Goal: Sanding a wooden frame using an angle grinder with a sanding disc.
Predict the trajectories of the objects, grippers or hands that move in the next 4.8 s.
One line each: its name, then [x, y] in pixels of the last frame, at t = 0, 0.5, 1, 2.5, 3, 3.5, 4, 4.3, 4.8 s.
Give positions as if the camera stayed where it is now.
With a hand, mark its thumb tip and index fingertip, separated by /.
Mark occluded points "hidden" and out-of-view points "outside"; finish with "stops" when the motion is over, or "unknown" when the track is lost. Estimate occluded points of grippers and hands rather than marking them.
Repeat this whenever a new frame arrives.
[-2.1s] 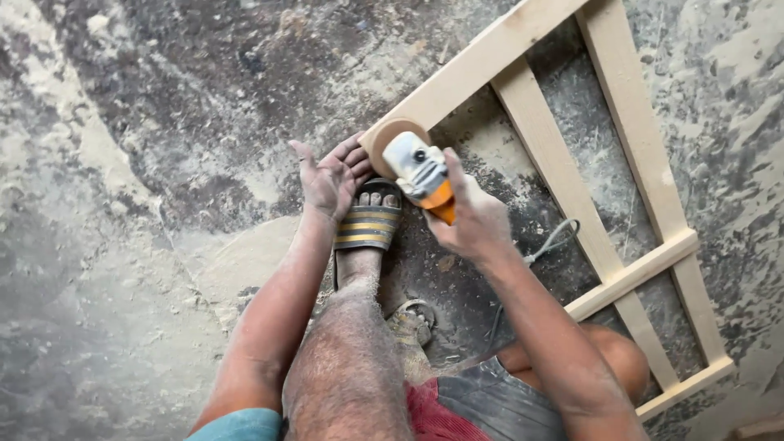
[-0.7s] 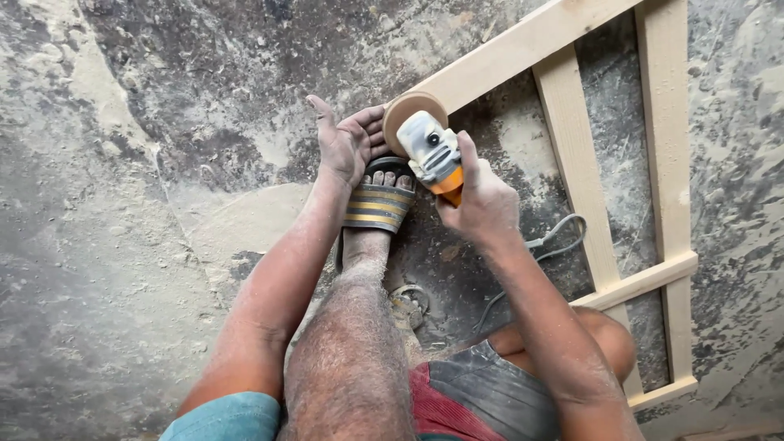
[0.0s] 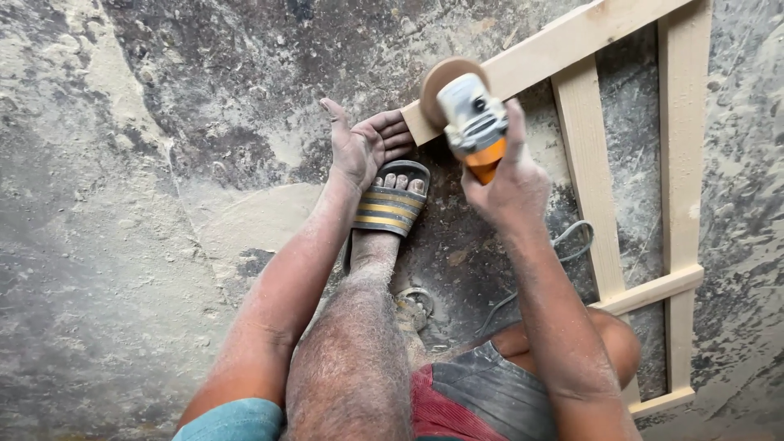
orange and grey angle grinder: [473, 123] [477, 116] [635, 54] [740, 44] [683, 30] [647, 23] [625, 11] [643, 4] outside
wooden frame with crossbars: [593, 184] [598, 174] [598, 164] [576, 141] [590, 137] [585, 144] [577, 132] [582, 136] [581, 138]
left hand: [321, 103]/[410, 111] [322, 96]/[408, 103] [406, 93]/[407, 105] [388, 86]/[391, 101] [408, 80]/[408, 95] stops
right hand: [476, 161]/[514, 102] [487, 160]/[517, 89] [597, 97]/[697, 30] [745, 5]/[755, 17] [653, 72]/[737, 15] [629, 67]/outside [604, 51]/outside [621, 43]/outside [625, 44]/outside

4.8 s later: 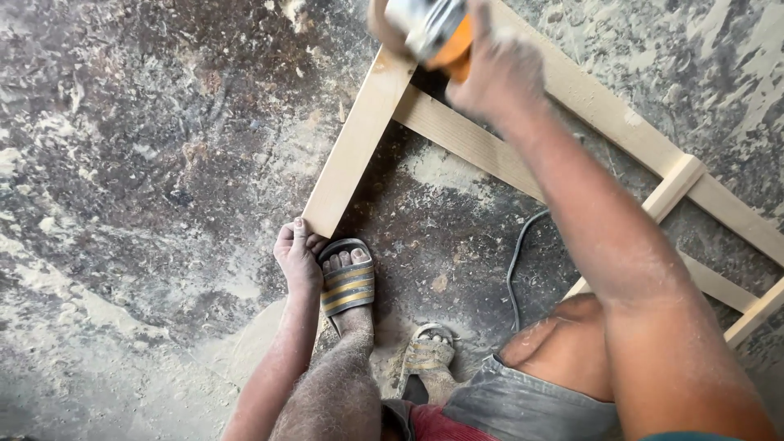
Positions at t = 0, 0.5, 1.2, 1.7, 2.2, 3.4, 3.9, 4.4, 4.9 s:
orange and grey angle grinder: [441, 34] [430, 64] [424, 67] [487, 9] [381, 120] [496, 112] [569, 207] [571, 123] [538, 25]
wooden frame with crossbars: [496, 156] [489, 154] [490, 155] [496, 151] [499, 163] [510, 140] [528, 146] stops
left hand: [296, 222]/[303, 231] [292, 220]/[299, 229] [290, 220]/[298, 229] [289, 219]/[296, 225] [259, 226]/[292, 223] [226, 237]/[276, 225] [344, 99]/[342, 93] outside outside
right hand: [458, 77]/[481, 13] [457, 95]/[462, 26] [453, 102]/[457, 26] [484, 37]/outside [410, 142]/[396, 80] [479, 135]/[531, 59] [566, 208]/[553, 192] [541, 131]/[615, 119] [505, 64]/[571, 33]

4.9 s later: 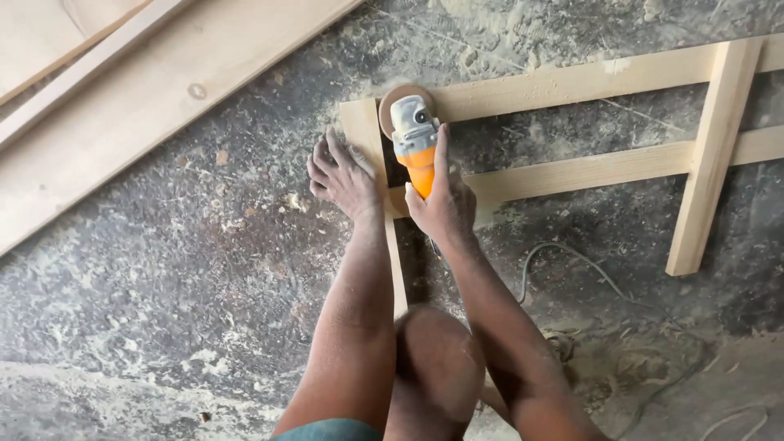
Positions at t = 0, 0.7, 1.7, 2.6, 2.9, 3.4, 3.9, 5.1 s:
orange and grey angle grinder: [416, 147] [420, 145] [413, 122] [412, 133] [415, 127] [441, 139] [622, 126] [483, 107]
left hand: [356, 149]/[332, 129] [352, 141]/[327, 122] [355, 144]/[330, 124] [351, 141]/[324, 120] [349, 137]/[323, 116] [351, 133]/[325, 111] [346, 134]/[324, 111] [343, 130]/[318, 108]
right hand: [415, 187]/[446, 133] [421, 180]/[457, 125] [405, 162]/[444, 103] [410, 170]/[442, 112] [410, 164]/[445, 103] [441, 178]/[475, 118] [600, 165]/[676, 111] [484, 145]/[527, 78]

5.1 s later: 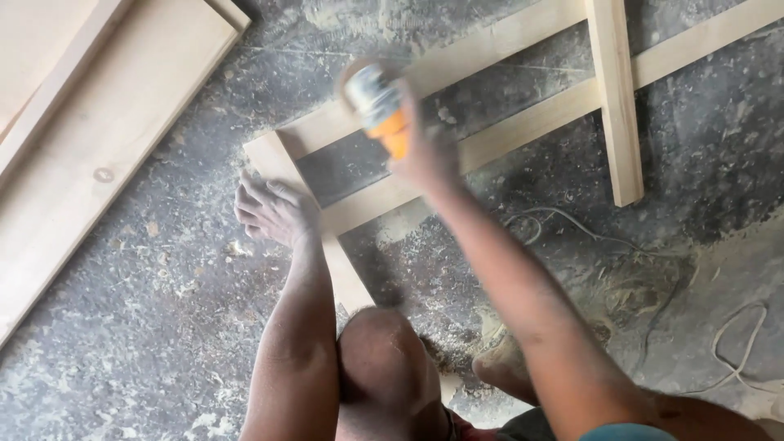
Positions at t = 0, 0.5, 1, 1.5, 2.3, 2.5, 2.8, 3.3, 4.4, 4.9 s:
orange and grey angle grinder: [382, 113] [449, 87] [315, 134] [448, 77] [514, 69] [562, 49] [587, 42] [589, 29] hidden hidden
left hand: [272, 178]/[243, 167] [267, 179]/[237, 168] [269, 175]/[236, 164] [264, 173]/[233, 161] [261, 176]/[226, 163] [262, 176]/[228, 165] [261, 174]/[230, 165] [266, 175]/[236, 164] [321, 204]/[290, 196] [313, 173]/[283, 153]
right hand: [401, 146]/[408, 71] [452, 122]/[471, 53] [344, 175]/[340, 99] [443, 129]/[477, 53] [513, 114]/[553, 34] [552, 91]/[603, 18] [578, 82]/[624, 6] [580, 65]/[616, 11] unknown

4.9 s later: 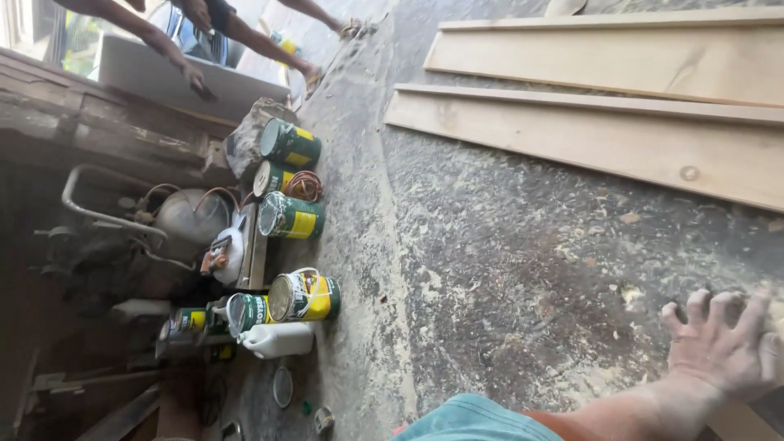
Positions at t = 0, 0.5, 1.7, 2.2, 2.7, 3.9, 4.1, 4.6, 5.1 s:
orange and grey angle grinder: hidden outside outside outside outside outside outside [659, 388] [657, 378]
left hand: [768, 335]/[761, 287] [636, 252]/[624, 222] [668, 270]/[662, 237] [682, 353]/[676, 311] [629, 272]/[621, 239] [660, 279]/[661, 246] [661, 270]/[662, 236] stops

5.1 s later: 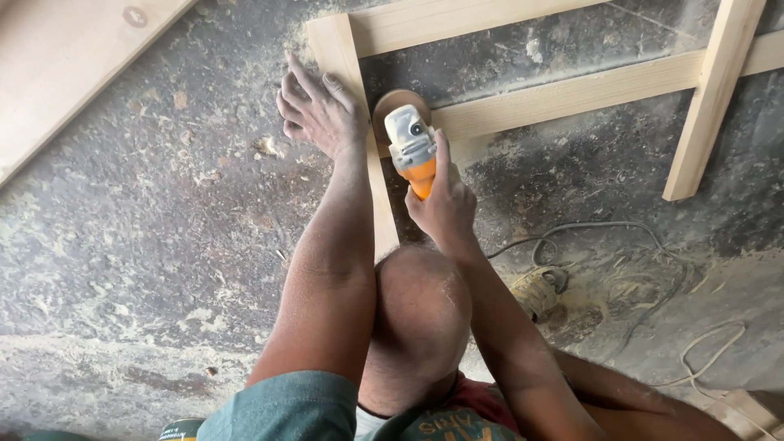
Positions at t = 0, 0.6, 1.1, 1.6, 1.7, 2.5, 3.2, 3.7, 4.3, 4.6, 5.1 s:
orange and grey angle grinder: [414, 154] [417, 176] [418, 153] [462, 168] [486, 165] [499, 157] [486, 151] [654, 114] [668, 94] [698, 89] [708, 101]
left hand: [328, 79]/[290, 57] [330, 77]/[292, 58] [331, 73]/[293, 54] [323, 76]/[287, 55] [322, 76]/[284, 55] [326, 77]/[290, 58] [330, 75]/[294, 56] [330, 79]/[297, 57] [345, 76]/[311, 56] [346, 79]/[314, 58] [348, 82]/[315, 60]
right hand: [419, 191]/[443, 139] [421, 208]/[443, 158] [426, 186]/[446, 136] [465, 199]/[496, 152] [484, 195]/[522, 150] [499, 192]/[534, 140] [492, 188]/[527, 132] [632, 143]/[681, 111] [646, 131]/[711, 81] [678, 120]/[725, 95] [672, 138]/[752, 91]

